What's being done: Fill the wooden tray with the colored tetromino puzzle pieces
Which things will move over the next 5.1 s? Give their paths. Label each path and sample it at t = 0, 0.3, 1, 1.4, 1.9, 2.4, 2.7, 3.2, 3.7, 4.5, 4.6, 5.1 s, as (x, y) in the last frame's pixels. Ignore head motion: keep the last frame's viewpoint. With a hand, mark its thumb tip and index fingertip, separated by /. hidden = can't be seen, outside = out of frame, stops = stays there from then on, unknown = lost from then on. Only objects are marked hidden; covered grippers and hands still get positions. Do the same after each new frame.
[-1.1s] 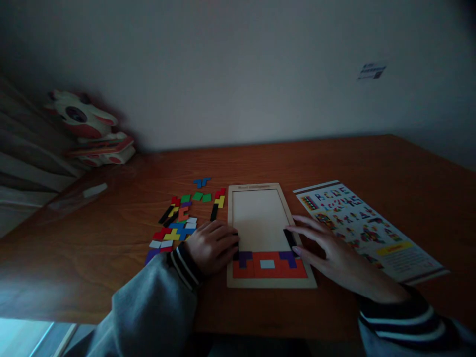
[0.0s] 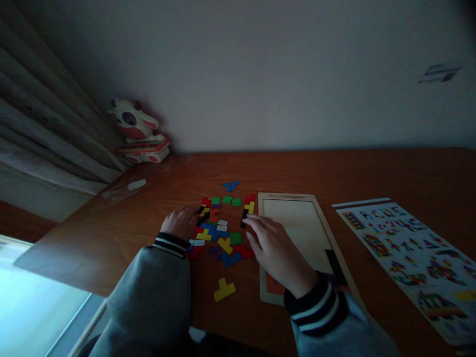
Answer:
black straight puzzle piece: (199, 211) (199, 214) (211, 207) (279, 245) (278, 248) (277, 252) stops
black straight puzzle piece: (245, 217) (243, 217) (246, 228) (311, 235) (317, 247) (320, 252) (324, 255) (328, 262) stops
green square puzzle piece: (236, 238) (236, 238) (236, 238) (236, 238) (236, 238) (236, 238) (236, 238) (236, 238) (236, 238) (236, 238) (236, 238) (227, 247)
left hand: (196, 214)/(200, 210) (198, 216)/(202, 213) (219, 205)/(222, 196) (277, 249)/(289, 238) (271, 255)/(284, 247) (272, 263)/(287, 256) (271, 262)/(286, 257) (270, 263)/(283, 261) (260, 255)/(268, 256) (205, 240)/(211, 230) (205, 236)/(212, 228) (202, 243)/(209, 231)
right hand: (251, 232)/(241, 222) (244, 233)/(235, 222) (243, 237)/(242, 212) (312, 245)/(310, 221) (319, 249)/(312, 235) (319, 250)/(314, 238) (325, 257)/(314, 243) (324, 247)/(317, 240) (311, 234)/(304, 228) (244, 244)/(237, 241) (236, 247)/(229, 242) (222, 254)/(218, 246)

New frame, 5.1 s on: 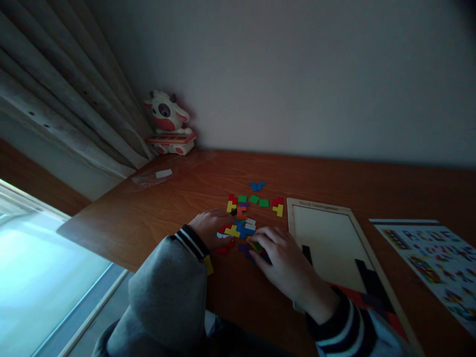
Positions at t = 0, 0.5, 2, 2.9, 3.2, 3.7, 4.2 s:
yellow T-shaped puzzle piece: (232, 231) (234, 231) (241, 220) (304, 251) (318, 263) (321, 267) (323, 271)
yellow T-shaped puzzle piece: (253, 244) hidden (267, 239) (337, 247) (342, 265) (347, 271) (345, 274)
green square puzzle piece: (257, 245) hidden (281, 219) stops
left hand: (230, 237)/(237, 226) (237, 236)/(239, 224) (240, 223)/(242, 226) (303, 253)/(311, 253) (331, 269)/(334, 268) (339, 292)/(337, 279) (338, 291)/(340, 281)
right hand: (254, 251)/(249, 242) (248, 236)/(247, 227) (265, 244)/(265, 233) (346, 245)/(339, 242) (353, 262)/(344, 259) (357, 262)/(350, 265) (361, 266)/(351, 259)

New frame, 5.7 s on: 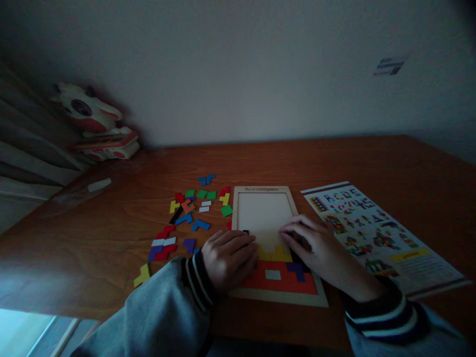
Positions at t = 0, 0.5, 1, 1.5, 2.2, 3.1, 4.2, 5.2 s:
green square puzzle piece: (226, 210) (226, 210) (226, 210) (226, 210) (220, 220) (274, 238) (270, 247) (270, 247)
left hand: (255, 255)/(260, 249) (256, 255)/(260, 253) (249, 246)/(255, 239) (216, 211)/(221, 205) (215, 206)/(219, 202) (216, 207)/(221, 201) (215, 207)/(221, 201) (192, 203)/(196, 194)
right hand: (286, 235)/(281, 235) (284, 230)/(281, 232) (273, 220)/(271, 223) (260, 214)/(257, 214) (222, 227)/(220, 230) (272, 235)/(267, 234) (267, 243)/(266, 244) (262, 228)/(261, 231)

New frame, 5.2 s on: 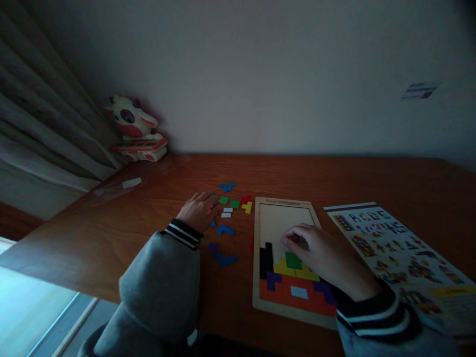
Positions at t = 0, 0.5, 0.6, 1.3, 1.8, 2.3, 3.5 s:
yellow T-shaped puzzle piece: (198, 209) (198, 209) (198, 210) (199, 212) (268, 238) (277, 250) (280, 255)
yellow T-shaped puzzle piece: (248, 207) (247, 207) (247, 207) (248, 221) (311, 248) (304, 251) (306, 258)
right hand: (286, 239)/(284, 243) (239, 214)/(239, 204) (242, 215)/(243, 206) (245, 219)/(243, 214) (311, 239)/(307, 234) (306, 241)/(302, 240) (308, 256)/(301, 250)

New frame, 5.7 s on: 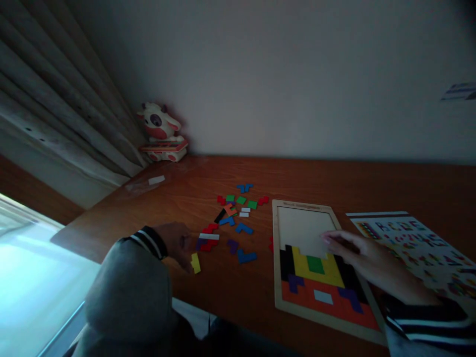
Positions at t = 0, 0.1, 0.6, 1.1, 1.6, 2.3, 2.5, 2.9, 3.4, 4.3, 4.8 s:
yellow T-shaped puzzle piece: (195, 263) (195, 263) (228, 245) (233, 249) stops
red zigzag puzzle piece: (210, 245) (210, 245) (215, 240) (221, 236) (227, 235) (232, 238) (232, 239) (232, 239) (233, 239) (235, 213) (268, 223)
red zigzag puzzle piece: (271, 243) (271, 243) (271, 243) (271, 243) (271, 243) (271, 243) (271, 243) (271, 248) (260, 256) (264, 251) (329, 229)
wooden puzzle tray: (314, 257) (314, 257) (314, 257) (314, 257) (314, 257) (314, 257) (314, 257) (324, 256) stops
left hand: (194, 268)/(185, 251) (190, 274)/(180, 255) (227, 250)/(207, 242) (221, 238)/(223, 232) (220, 238)/(226, 235) (230, 243)/(237, 237) (229, 240)/(236, 237) (227, 241)/(238, 239) (231, 242)/(238, 237) (239, 221)/(237, 206) (278, 227)/(263, 217)

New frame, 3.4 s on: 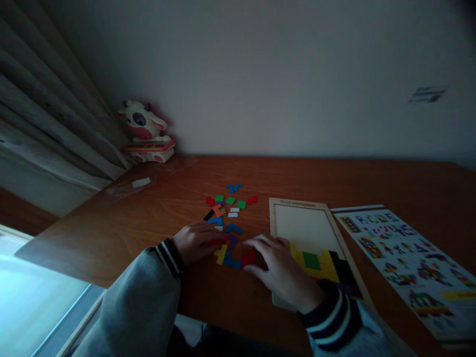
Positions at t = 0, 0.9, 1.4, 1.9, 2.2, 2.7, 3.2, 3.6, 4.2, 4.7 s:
red zigzag puzzle piece: (222, 241) (223, 215) (256, 223) (296, 239) (299, 242) (304, 244) (305, 245) (304, 245) stops
red zigzag puzzle piece: (248, 257) (252, 251) (313, 226) (324, 233) (323, 233) (320, 239) (319, 244) stops
left hand: (219, 245)/(226, 239) (226, 223)/(225, 207) (265, 227)/(251, 217) (303, 233)/(295, 231) (301, 236)/(295, 233) (305, 259)/(316, 255) (305, 262)/(315, 256) (304, 261)/(313, 259) (299, 253)/(307, 251) (244, 216)/(250, 211)
right hand: (248, 267)/(243, 247) (253, 249)/(250, 253) (314, 227)/(309, 218) (325, 231)/(320, 226) (325, 231)/(320, 227) (320, 235)/(316, 234) (318, 239)/(315, 239) (318, 244)/(315, 242) (318, 238)/(317, 238) (335, 228)/(328, 231)

